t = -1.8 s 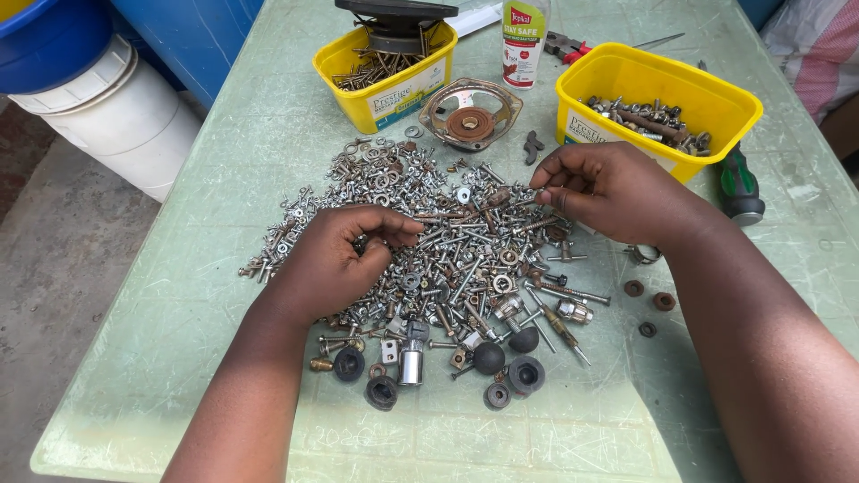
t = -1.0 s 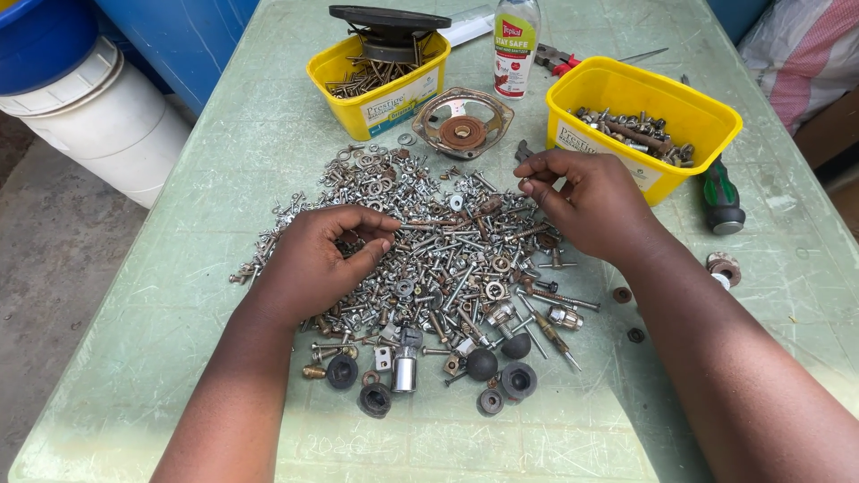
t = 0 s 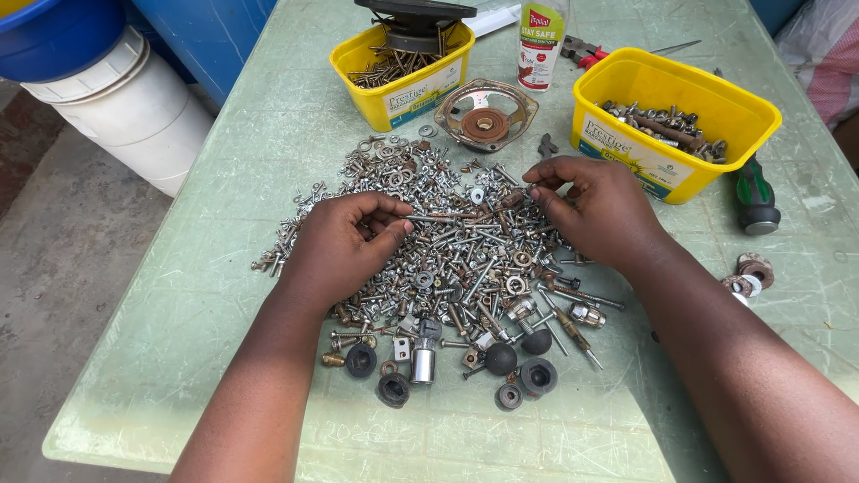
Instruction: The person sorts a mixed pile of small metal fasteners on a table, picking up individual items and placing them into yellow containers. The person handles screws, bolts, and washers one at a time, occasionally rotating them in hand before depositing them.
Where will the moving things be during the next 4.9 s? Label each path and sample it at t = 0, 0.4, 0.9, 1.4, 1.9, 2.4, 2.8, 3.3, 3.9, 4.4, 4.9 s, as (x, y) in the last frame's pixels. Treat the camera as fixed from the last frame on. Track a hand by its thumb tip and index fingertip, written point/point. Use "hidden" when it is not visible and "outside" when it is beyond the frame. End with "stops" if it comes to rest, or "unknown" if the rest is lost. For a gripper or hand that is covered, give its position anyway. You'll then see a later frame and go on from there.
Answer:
left hand: (402, 228)/(409, 214) (405, 229)/(411, 214) (404, 228)/(412, 212) (405, 229)/(411, 213) (401, 210)/(405, 191) (401, 217)/(408, 203) stops
right hand: (539, 192)/(527, 179) (523, 200)/(512, 189) (519, 205)/(508, 194) (518, 205)/(507, 193) (505, 211)/(498, 200) (505, 214)/(496, 203) (501, 215)/(492, 205) stops

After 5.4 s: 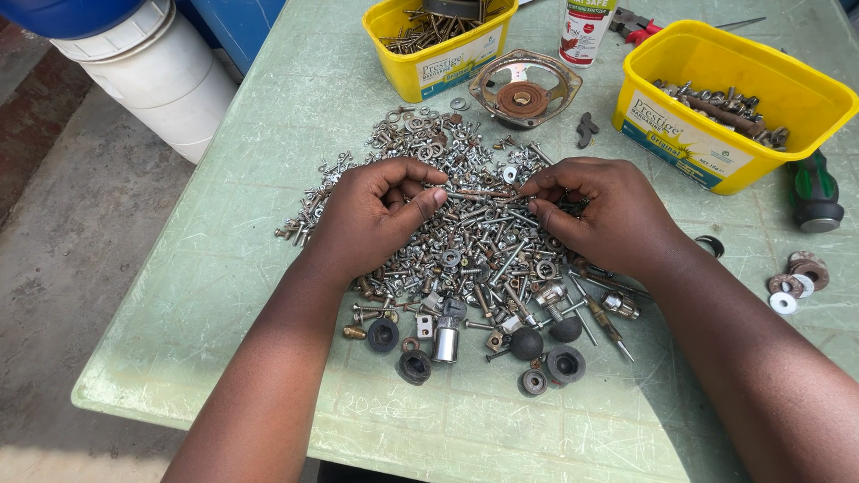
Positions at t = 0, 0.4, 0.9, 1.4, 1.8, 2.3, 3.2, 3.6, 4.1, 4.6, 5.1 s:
left hand: (436, 190)/(444, 177) (437, 191)/(445, 178) (436, 192)/(445, 178) (438, 192)/(446, 179) (438, 193)/(447, 179) (439, 194)/(446, 180) (440, 207)/(448, 186) (441, 209)/(449, 188) (428, 202)/(433, 181) (356, 165)/(370, 159) (373, 183)/(385, 173)
right hand: (533, 200)/(523, 187) (534, 201)/(523, 187) (534, 195)/(521, 181) (532, 198)/(521, 188) (532, 199)/(522, 190) (538, 195)/(523, 188) (553, 188)/(542, 184) (530, 196)/(514, 192) (541, 212)/(528, 211) (553, 189)/(540, 181) (538, 200)/(530, 196)

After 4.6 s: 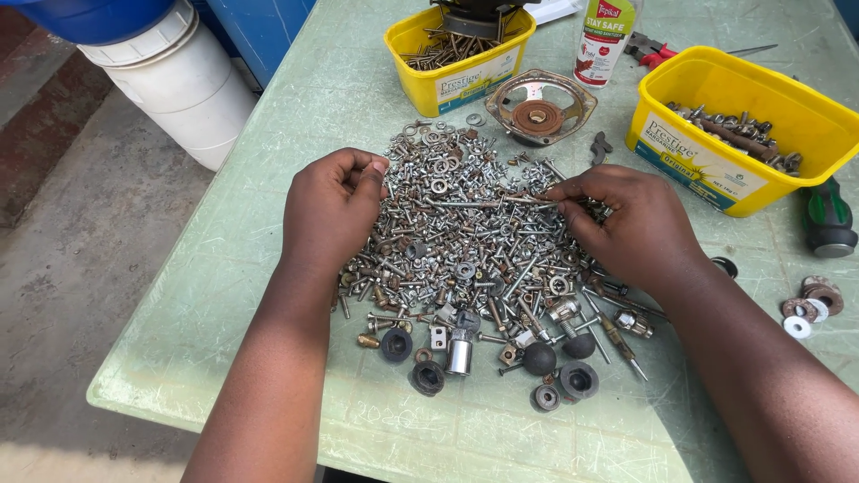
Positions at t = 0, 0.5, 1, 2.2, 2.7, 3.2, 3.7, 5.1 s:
yellow tub of bolts: (746, 130) (746, 130) (746, 130) (746, 130) (746, 130) (746, 130) (746, 130) (695, 137)
left hand: (375, 172)/(388, 167) (391, 191)/(402, 181) (331, 142)/(358, 146) (449, 221)/(454, 211) (416, 252)/(422, 224) (401, 261)/(403, 232) (408, 271)/(412, 244) (411, 266)/(415, 241)
right hand: (565, 202)/(552, 194) (550, 212)/(543, 207) (514, 245)/(503, 241) (559, 192)/(555, 182) outside (833, 71)/(820, 53) (806, 167)/(814, 164) (680, 149)/(702, 128)

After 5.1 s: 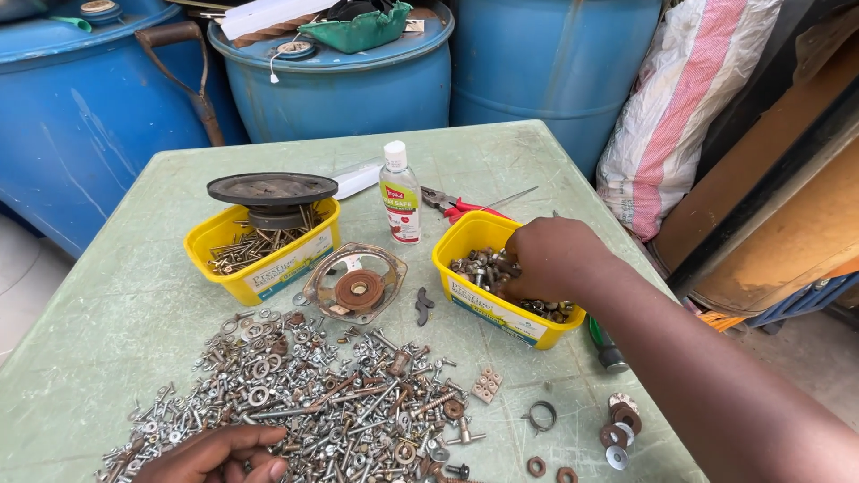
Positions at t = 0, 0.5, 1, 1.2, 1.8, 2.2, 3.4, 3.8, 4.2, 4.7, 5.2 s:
yellow tub of bolts: (505, 279) (505, 264) (506, 268) (496, 285) (499, 252) stops
small hex-head bolt: hidden hidden hidden hidden hidden hidden (416, 304) (394, 333) (400, 333) (406, 332) (408, 339)
left hand: (281, 464)/(284, 430) outside/(189, 435) outside/(225, 445) outside/(256, 453) outside/(261, 438) (261, 466)/(269, 422) (403, 336)/(404, 308) (392, 344)/(403, 315) (391, 307)/(389, 294) (394, 329)/(399, 316) (406, 350)/(406, 333)
right hand: (499, 288)/(512, 263) (528, 245)/(533, 245) (534, 253)/(548, 261) (529, 299)/(577, 292) (488, 339)/(484, 328) (491, 337)/(489, 334) (423, 311)/(421, 300) (398, 342)/(390, 321) (440, 343)/(434, 363) (427, 339)/(415, 327) (431, 345)/(421, 335)

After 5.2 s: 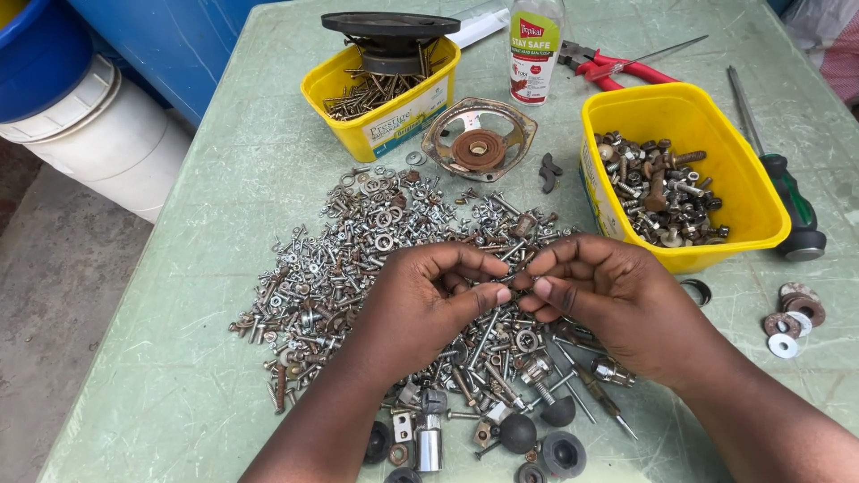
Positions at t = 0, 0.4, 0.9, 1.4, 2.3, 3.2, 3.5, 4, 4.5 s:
small hex-head bolt: (510, 280) (520, 278) (511, 286) (512, 279) (501, 278) (508, 303) (504, 298) (490, 296) (529, 277)
left hand: (507, 294)/(509, 272) (516, 294)/(511, 279) (513, 302)/(500, 280) (507, 295)/(505, 260) (497, 286)/(508, 253) (497, 320)/(484, 282) (494, 317)/(484, 295) (483, 315)/(466, 301) unknown
right hand: (537, 289)/(524, 274) (531, 291)/(515, 263) (524, 295)/(517, 277) (525, 301)/(519, 274) (518, 299)/(523, 299) (502, 312)/(524, 313) (514, 278)/(535, 327) (513, 292)/(512, 300) (539, 283)/(524, 270)

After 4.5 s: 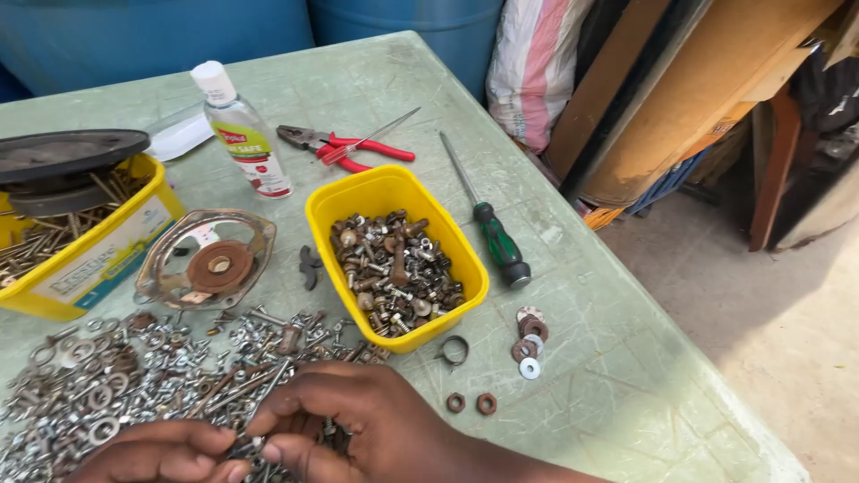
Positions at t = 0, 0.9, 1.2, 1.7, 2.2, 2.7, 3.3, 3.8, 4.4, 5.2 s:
small hex-head bolt: (250, 445) (262, 436) (260, 436) (287, 391) hidden hidden hidden hidden hidden hidden
short dark round-head bolt: hidden hidden hidden hidden hidden hidden hidden hidden (376, 226) (321, 292)
right hand: (258, 451)/(247, 434) (267, 455)/(253, 428) (266, 442)/(276, 443) (295, 404)/(290, 381) (394, 274)/(363, 268) (386, 336)/(363, 304) (383, 267)/(364, 277) (389, 314)/(358, 306) (396, 251)/(348, 230) (367, 312)/(369, 316)

